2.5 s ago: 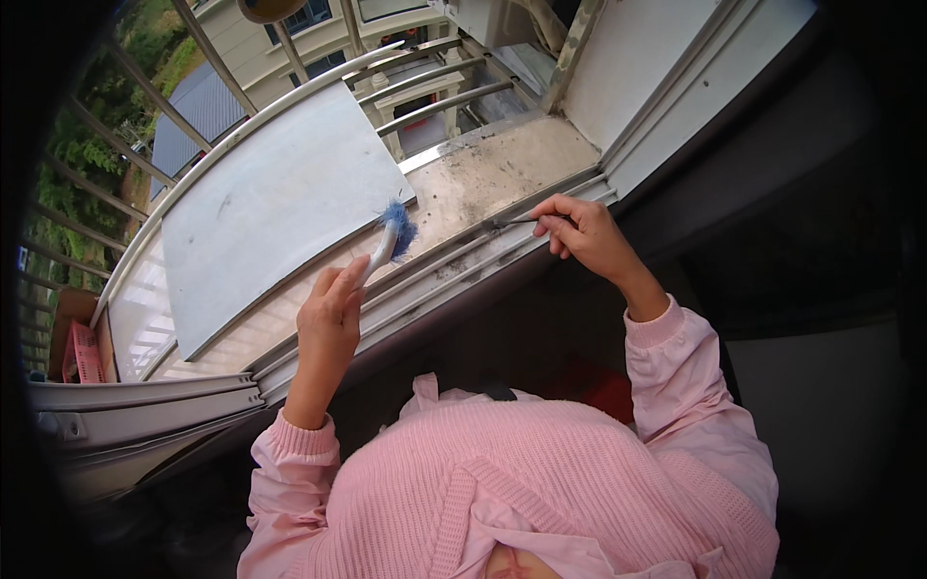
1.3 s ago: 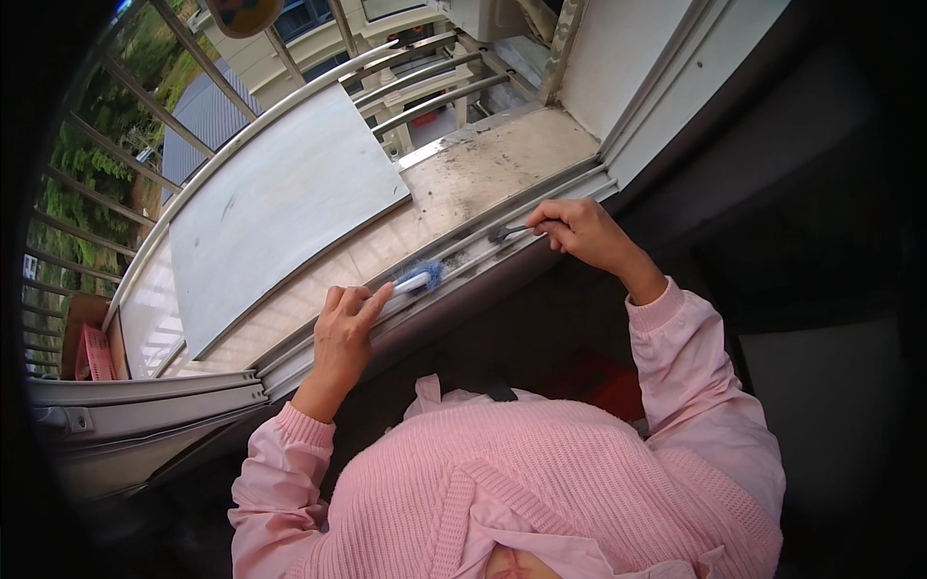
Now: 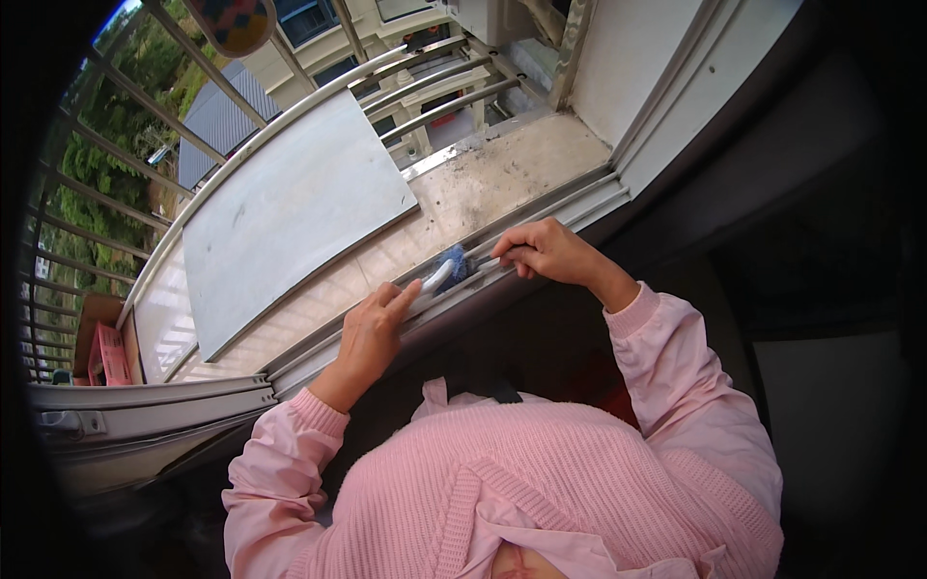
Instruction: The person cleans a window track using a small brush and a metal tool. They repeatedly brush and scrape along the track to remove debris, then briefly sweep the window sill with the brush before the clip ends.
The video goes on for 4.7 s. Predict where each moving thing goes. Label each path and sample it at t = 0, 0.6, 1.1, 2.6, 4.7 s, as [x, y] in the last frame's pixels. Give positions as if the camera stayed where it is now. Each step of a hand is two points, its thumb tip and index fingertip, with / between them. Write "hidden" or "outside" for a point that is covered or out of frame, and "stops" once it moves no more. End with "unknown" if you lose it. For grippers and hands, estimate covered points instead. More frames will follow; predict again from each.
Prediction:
white-handled brush with blue bristles: [437, 276] [421, 160] [408, 299] [443, 265] [413, 314]
small thin black brush: [497, 259] [503, 134] [536, 238] [492, 243] [537, 251]
left hand: [396, 314]/[419, 282] [386, 192]/[403, 167] [361, 329]/[387, 299] [402, 294]/[428, 271] [373, 348]/[395, 318]
right hand: [508, 256]/[496, 257] [511, 134]/[500, 134] [555, 236]/[543, 235] [504, 240]/[488, 246] [562, 249]/[545, 247]

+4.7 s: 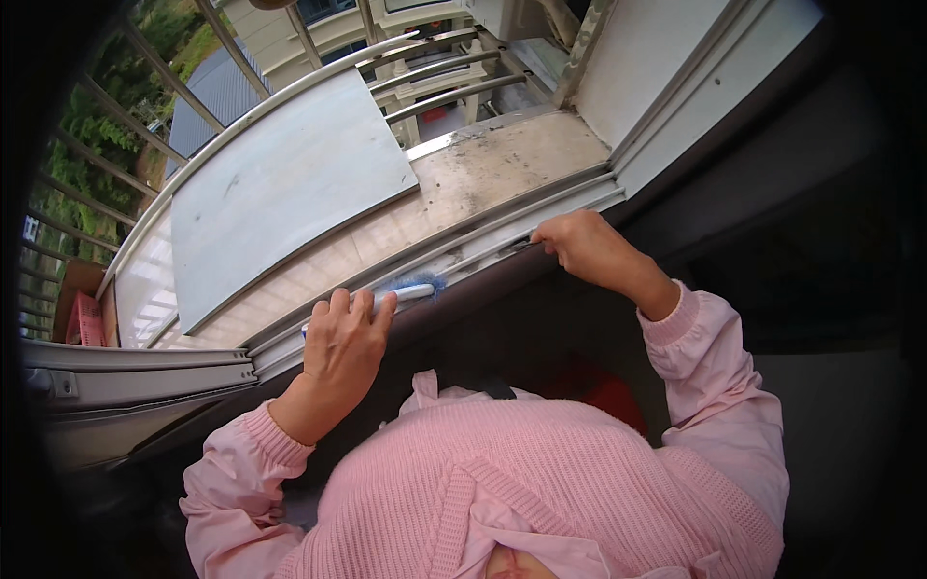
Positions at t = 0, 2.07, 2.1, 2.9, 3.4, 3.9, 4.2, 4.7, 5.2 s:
white-handled brush with blue bristles: [406, 294] [442, 272] [443, 272] [453, 188] [387, 272] [373, 309] [401, 294] [443, 274] [427, 134]
small thin black brush: [533, 240] [529, 236] [526, 237] [513, 174] [541, 220] [534, 236] [513, 245] [498, 261] [495, 122]
left hand: [362, 326]/[387, 297] [381, 297]/[422, 274] [382, 297]/[422, 274] [396, 213]/[428, 194] [345, 298]/[366, 272] [334, 334]/[357, 314] [350, 317]/[381, 293] [389, 299]/[423, 274] [386, 168]/[407, 152]
right hand: [558, 241]/[541, 237] [549, 226]/[537, 231] [545, 228]/[534, 233] [529, 169]/[513, 170] [567, 213]/[548, 209] [559, 229]/[541, 232] [542, 236]/[521, 238] [513, 256]/[498, 259] [516, 129]/[502, 130]

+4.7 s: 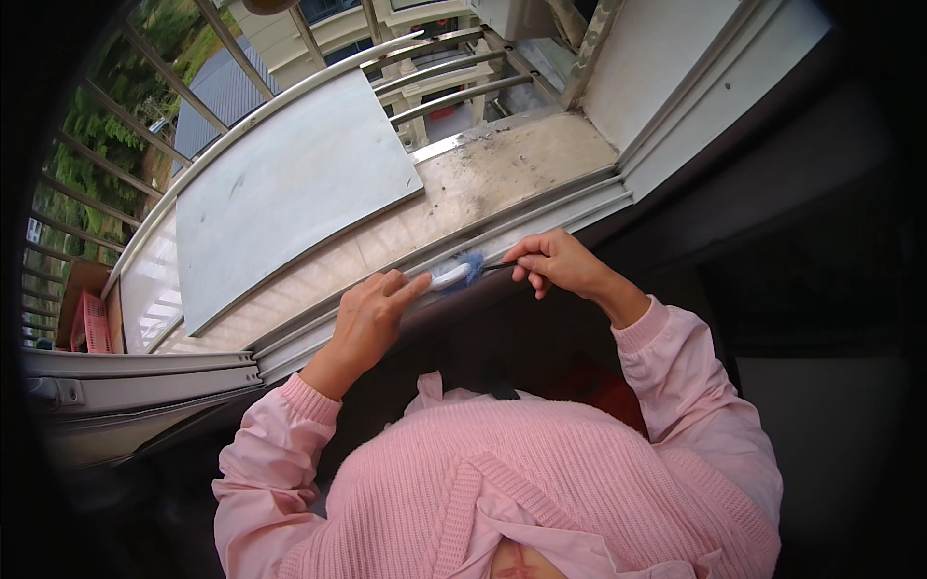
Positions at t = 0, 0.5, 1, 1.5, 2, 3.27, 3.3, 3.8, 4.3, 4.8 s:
white-handled brush with blue bristles: [449, 278] [433, 137] [387, 286] [406, 295] [430, 287] [412, 293] [412, 292] [443, 276] [423, 214] [424, 251]
small thin black brush: [504, 265] [502, 124] [533, 244] [513, 258] [515, 258] [538, 250] [536, 250] [499, 261] [537, 174] [536, 205]
left hand: [395, 303]/[429, 278] [391, 171]/[413, 155] [351, 312]/[369, 285] [371, 327]/[385, 300] [384, 315]/[409, 291] [372, 321]/[391, 296] [372, 321]/[392, 295] [400, 302]/[422, 281] [382, 245]/[401, 221] [374, 265]/[403, 252]
right hand: [520, 260]/[504, 262] [523, 132]/[509, 132] [559, 238]/[543, 236] [536, 254]/[520, 253] [544, 253]/[522, 251] [563, 243]/[546, 244] [562, 244]/[545, 244] [514, 256]/[499, 259] [559, 176]/[544, 172] [558, 201]/[541, 200]

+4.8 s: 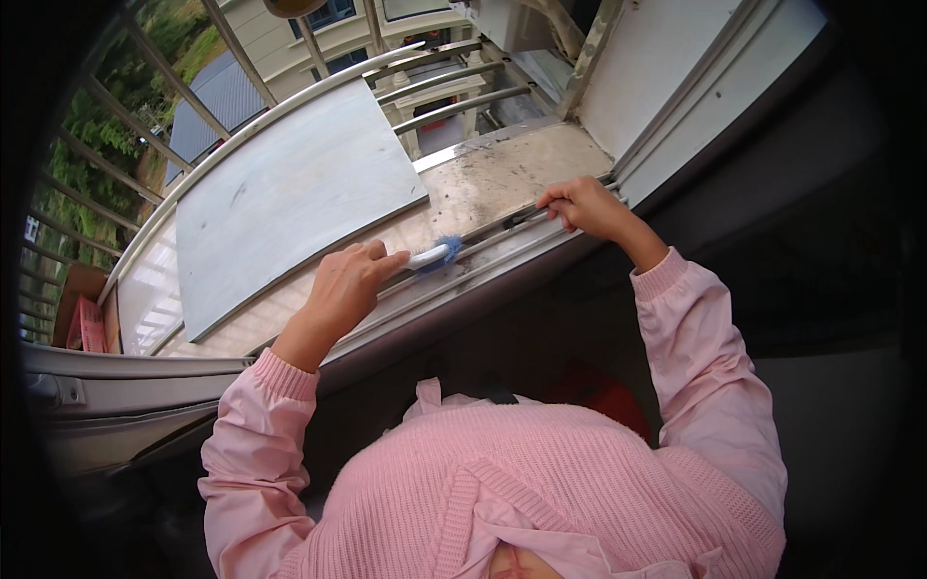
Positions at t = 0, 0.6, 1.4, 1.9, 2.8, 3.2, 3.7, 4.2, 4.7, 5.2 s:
white-handled brush with blue bristles: [427, 256] [465, 230] [411, 165] [375, 163] [528, 226] [493, 163] [497, 208] [460, 158] [474, 143] [567, 197]
small thin black brush: [535, 211] [506, 224] [449, 151] [393, 192] [318, 331] [326, 329] stops
left hand: [378, 270]/[406, 258] [424, 245]/[446, 233] [410, 177]/[418, 165] [371, 174]/[405, 173] [327, 322]/[337, 323] [336, 321]/[343, 323] stops
right hand: [556, 207]/[540, 207] [513, 225]/[498, 226] [470, 161]/[463, 149] [405, 235]/[421, 186] [559, 257]/[547, 234] [516, 181]/[513, 169] [533, 230]/[519, 210] [501, 182]/[489, 165] [499, 158]/[494, 145] [595, 207]/[587, 197]

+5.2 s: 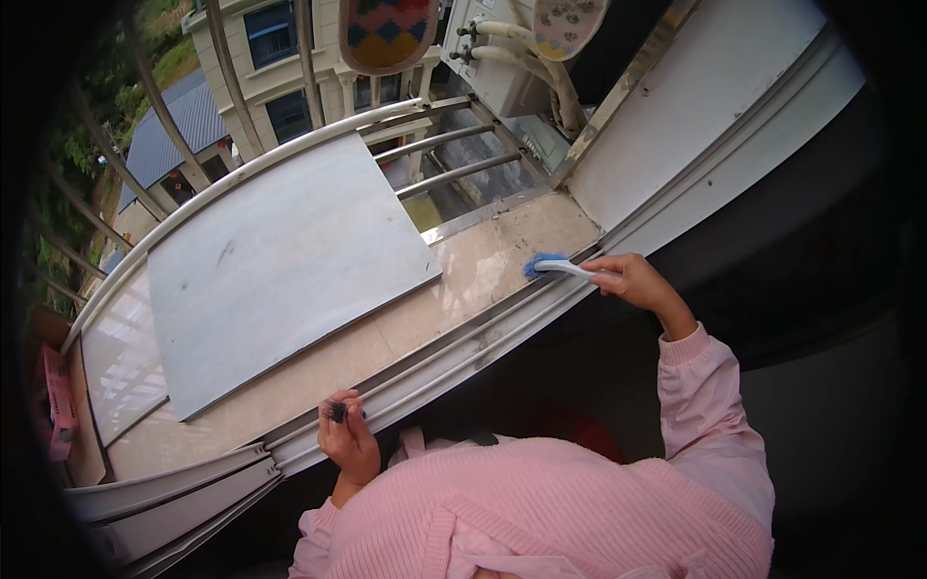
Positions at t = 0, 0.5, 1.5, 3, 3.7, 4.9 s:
white-handled brush with blue bristles: [562, 266] [515, 197] [517, 195] [550, 198] [550, 201] [592, 233]
right hand: [589, 276]/[580, 264] [545, 212]/[536, 205] [533, 206]/[532, 202] [571, 221]/[567, 215] [564, 213]/[559, 212] [605, 239]/[604, 236]

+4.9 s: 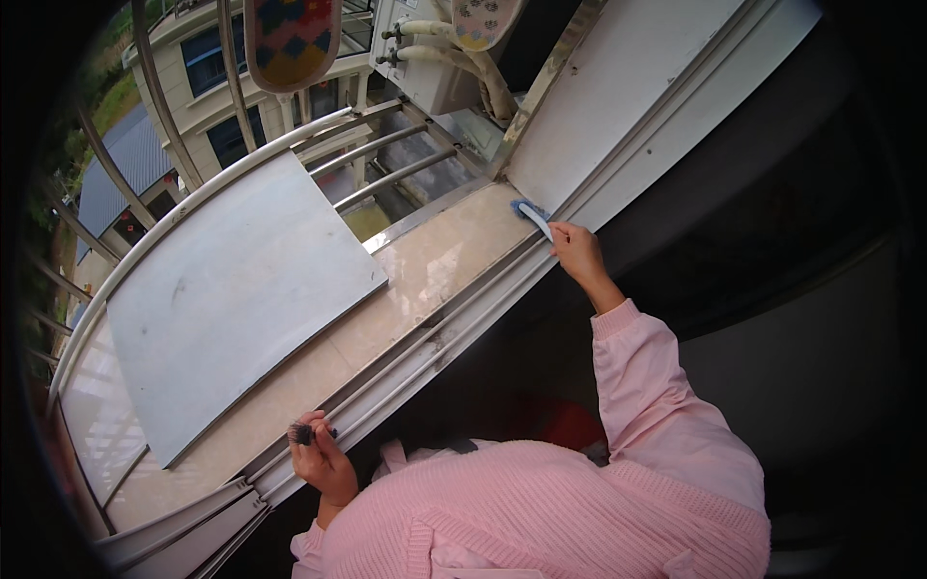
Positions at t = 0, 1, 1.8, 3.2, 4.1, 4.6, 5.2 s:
white-handled brush with blue bristles: [536, 219] [467, 220] [458, 188] [388, 267] [450, 247] [439, 208] [392, 237]
right hand: [550, 223]/[548, 220] [491, 223]/[488, 216] [485, 198]/[482, 194] [426, 256]/[413, 248] [481, 249]/[467, 239] [479, 213]/[462, 199] [426, 233]/[413, 226]

